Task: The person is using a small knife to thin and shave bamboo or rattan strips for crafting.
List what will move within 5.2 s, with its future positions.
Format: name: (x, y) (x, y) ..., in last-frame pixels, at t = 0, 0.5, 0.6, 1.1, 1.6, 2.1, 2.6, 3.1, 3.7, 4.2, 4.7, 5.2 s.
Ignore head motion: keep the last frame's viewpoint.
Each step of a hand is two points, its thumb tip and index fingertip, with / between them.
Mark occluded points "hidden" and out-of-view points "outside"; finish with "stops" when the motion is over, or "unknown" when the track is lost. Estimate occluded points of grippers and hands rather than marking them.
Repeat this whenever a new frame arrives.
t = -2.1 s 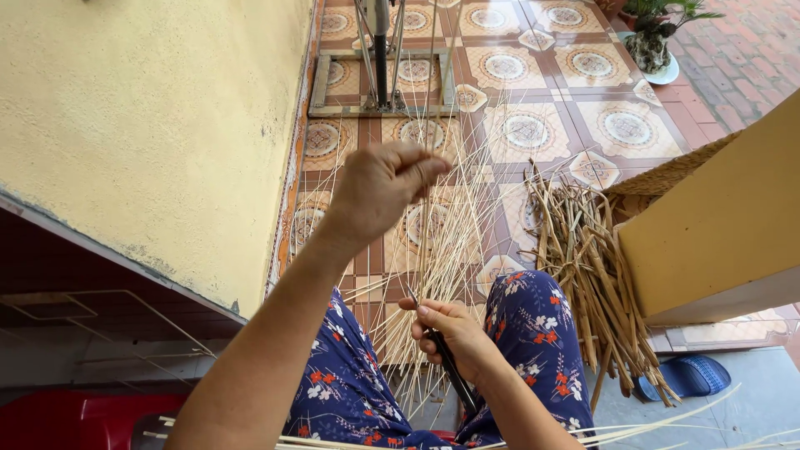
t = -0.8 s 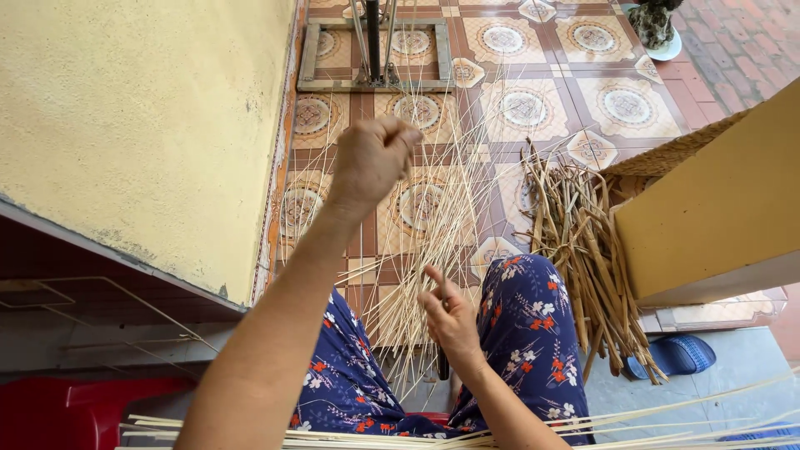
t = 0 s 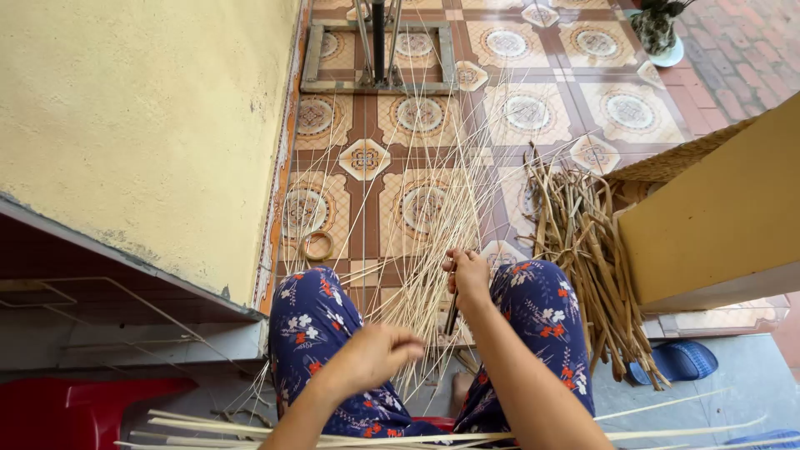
small black-handled knife: (455, 294) (458, 286) (464, 271) (507, 350) (417, 366) (470, 295) (485, 356) (466, 401) (466, 399) (464, 395) (465, 383) (451, 398)
long pale rattan strip: hidden (475, 436) (471, 427) (404, 304) (391, 325) (462, 244) (429, 294) (433, 290) (434, 298) (440, 309) (447, 319) (430, 336)
left hand: (421, 352)/(421, 341) (423, 448)/(427, 437) (423, 437)/(426, 427) (395, 312)/(403, 311) (433, 208)/(444, 197) (426, 317)/(423, 311) (427, 322)/(439, 321) (434, 318)/(445, 313) (436, 322)/(445, 317) (440, 329)/(448, 327) (432, 364)/(440, 376) (418, 395)/(419, 413)
right hand: (454, 254)/(446, 260) (458, 249)/(453, 260) (468, 233)/(462, 239) (484, 336)/(461, 338) (380, 355)/(371, 366) (450, 260)/(439, 267) (483, 318)/(453, 302) (462, 399)/(451, 355) (461, 396)/(454, 356) (461, 390)/(455, 360) (456, 383)/(455, 350) (435, 396)/(424, 351)

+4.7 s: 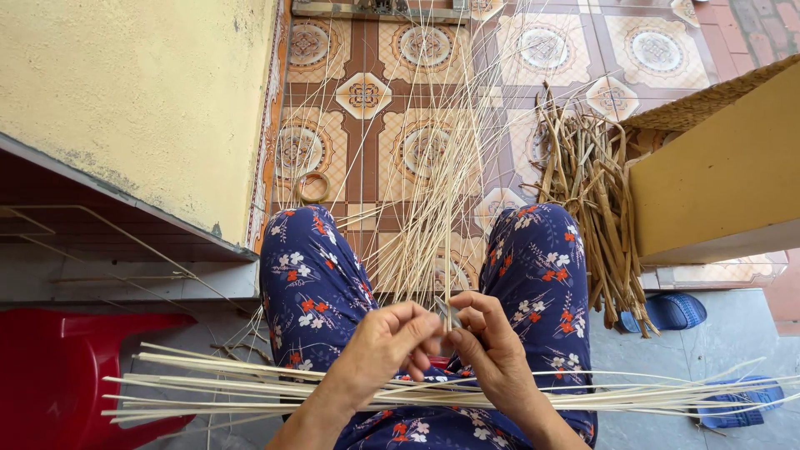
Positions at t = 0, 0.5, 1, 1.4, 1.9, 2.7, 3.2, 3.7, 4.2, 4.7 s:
small black-handled knife: (462, 333) (448, 347) (465, 303) (446, 310) (460, 276) (455, 283) (472, 266) (504, 254) (475, 270) (505, 252)
long pale rattan strip: (448, 269) (429, 286) (450, 277) (432, 279) (442, 258) (442, 265) (466, 244) (484, 239) (465, 248) (492, 235)
left hand: (430, 314)/(437, 325) (414, 343)/(415, 360) (390, 422)/(381, 429) (409, 335)/(420, 350) (369, 402)/(377, 416) (428, 294)/(438, 304) (394, 335)/(401, 355) (319, 377)/(323, 394) (438, 268)/(447, 284) (376, 337)/(384, 352)
right hand: (453, 332)/(454, 301) (431, 344)/(423, 301) (451, 299)/(441, 269) (430, 309)/(422, 276) (442, 280)/(436, 253) (444, 283)/(443, 256) (462, 267)/(456, 242) (490, 249)/(486, 229) (457, 270)/(458, 242) (491, 249)/(488, 230)

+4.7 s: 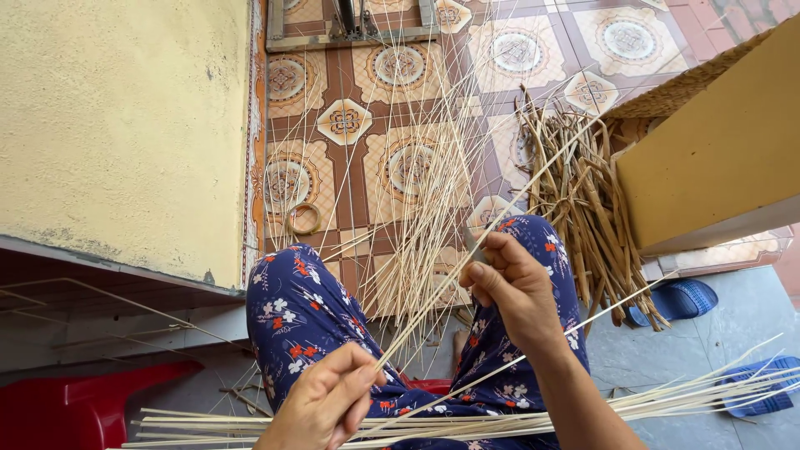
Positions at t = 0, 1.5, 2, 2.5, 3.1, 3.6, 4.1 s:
small black-handled knife: (488, 267) (472, 271) (444, 295) (465, 275) (463, 274) (476, 273) (478, 266)
long pale rattan strip: (472, 252) (453, 262) (423, 286) (445, 264) (445, 263) (456, 260) (452, 260)
left hand: (367, 370)/(378, 384) (375, 354)/(380, 362) (401, 325)/(412, 317) (385, 348)/(381, 343) (420, 332)/(413, 293) (414, 333)/(412, 315) (381, 372)/(381, 345)
right hand: (473, 267)/(468, 247) (459, 279)/(453, 252) (431, 296)/(427, 269) (447, 278)/(443, 256) (450, 276)/(446, 255) (461, 273)/(460, 251) (463, 270)/(458, 250)

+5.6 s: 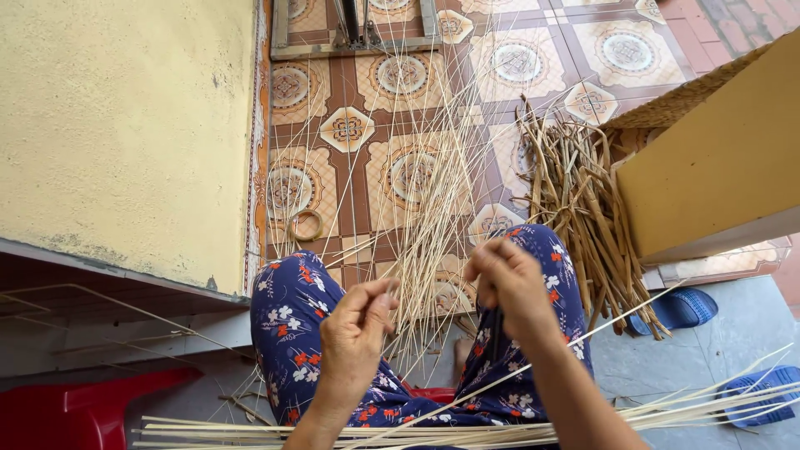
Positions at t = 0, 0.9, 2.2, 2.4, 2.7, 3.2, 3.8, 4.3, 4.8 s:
small black-handled knife: (496, 319) (447, 372) (537, 164) (544, 147) (502, 198) (494, 309) (488, 384) (490, 366) (492, 369)
long pale rattan strip: (431, 278) (400, 266) (437, 282) (443, 273) (433, 300) (428, 353) (450, 311) (460, 320) (465, 322)
left hand: (387, 297)/(396, 286) (393, 239)/(396, 241) (361, 280)/(374, 270) (380, 306)/(394, 297) (375, 310)/(389, 301) (407, 339)/(414, 312) (448, 317)/(449, 304) (456, 333)/(453, 313) (462, 334)/(461, 314)
right hand: (479, 252)/(476, 259) (404, 316)/(399, 327) (531, 112)/(516, 120) (532, 93)/(518, 100) (482, 165)/(476, 175) (466, 276)/(453, 279) (495, 349)/(444, 355) (502, 359)/(470, 305) (504, 360)/(473, 309)

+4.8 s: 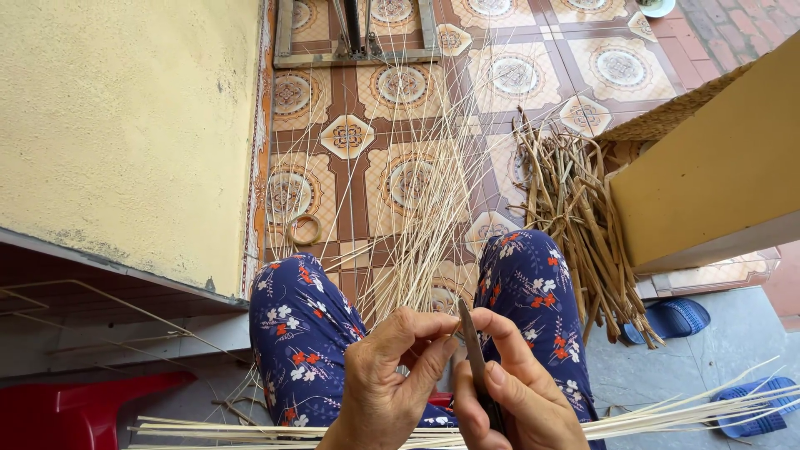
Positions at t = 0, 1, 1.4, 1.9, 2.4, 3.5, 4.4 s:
right hand: (493, 366)/(464, 316) (495, 374)/(467, 321) (494, 374)/(468, 324) (486, 367)/(464, 326) (495, 346)/(466, 311) (495, 333)/(475, 331) (491, 331)/(472, 326)

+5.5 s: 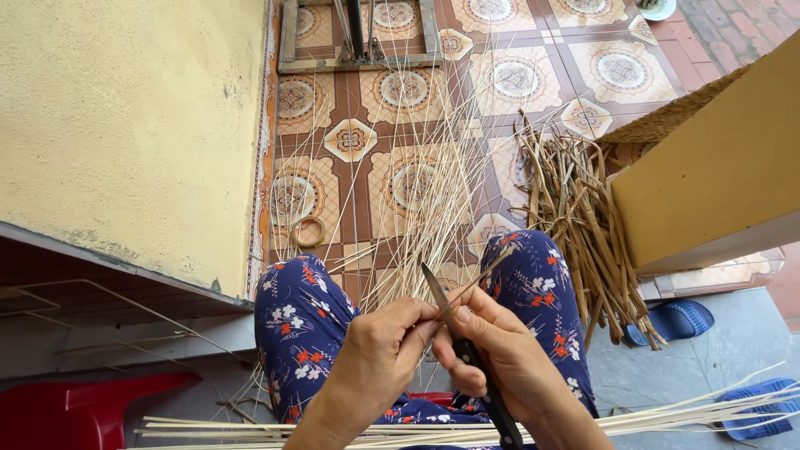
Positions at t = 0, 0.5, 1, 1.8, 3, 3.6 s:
small black-handled knife: (468, 352) (477, 338) (456, 345) (467, 334) (460, 329) (457, 323)
long pale rattan strip: (456, 299) (455, 293) (453, 285) (481, 259) (496, 224) (473, 253)
left hand: (432, 325)/(439, 312) (425, 322)/(434, 310) (424, 315)/(428, 312) (419, 327)/(426, 327) (417, 328)/(422, 325) (411, 322)/(419, 318)
right hand: (464, 303)/(449, 311) (468, 288)/(450, 295) (452, 294)/(435, 301) (464, 289)/(441, 286) (450, 289)/(440, 296) (450, 285)/(435, 287)

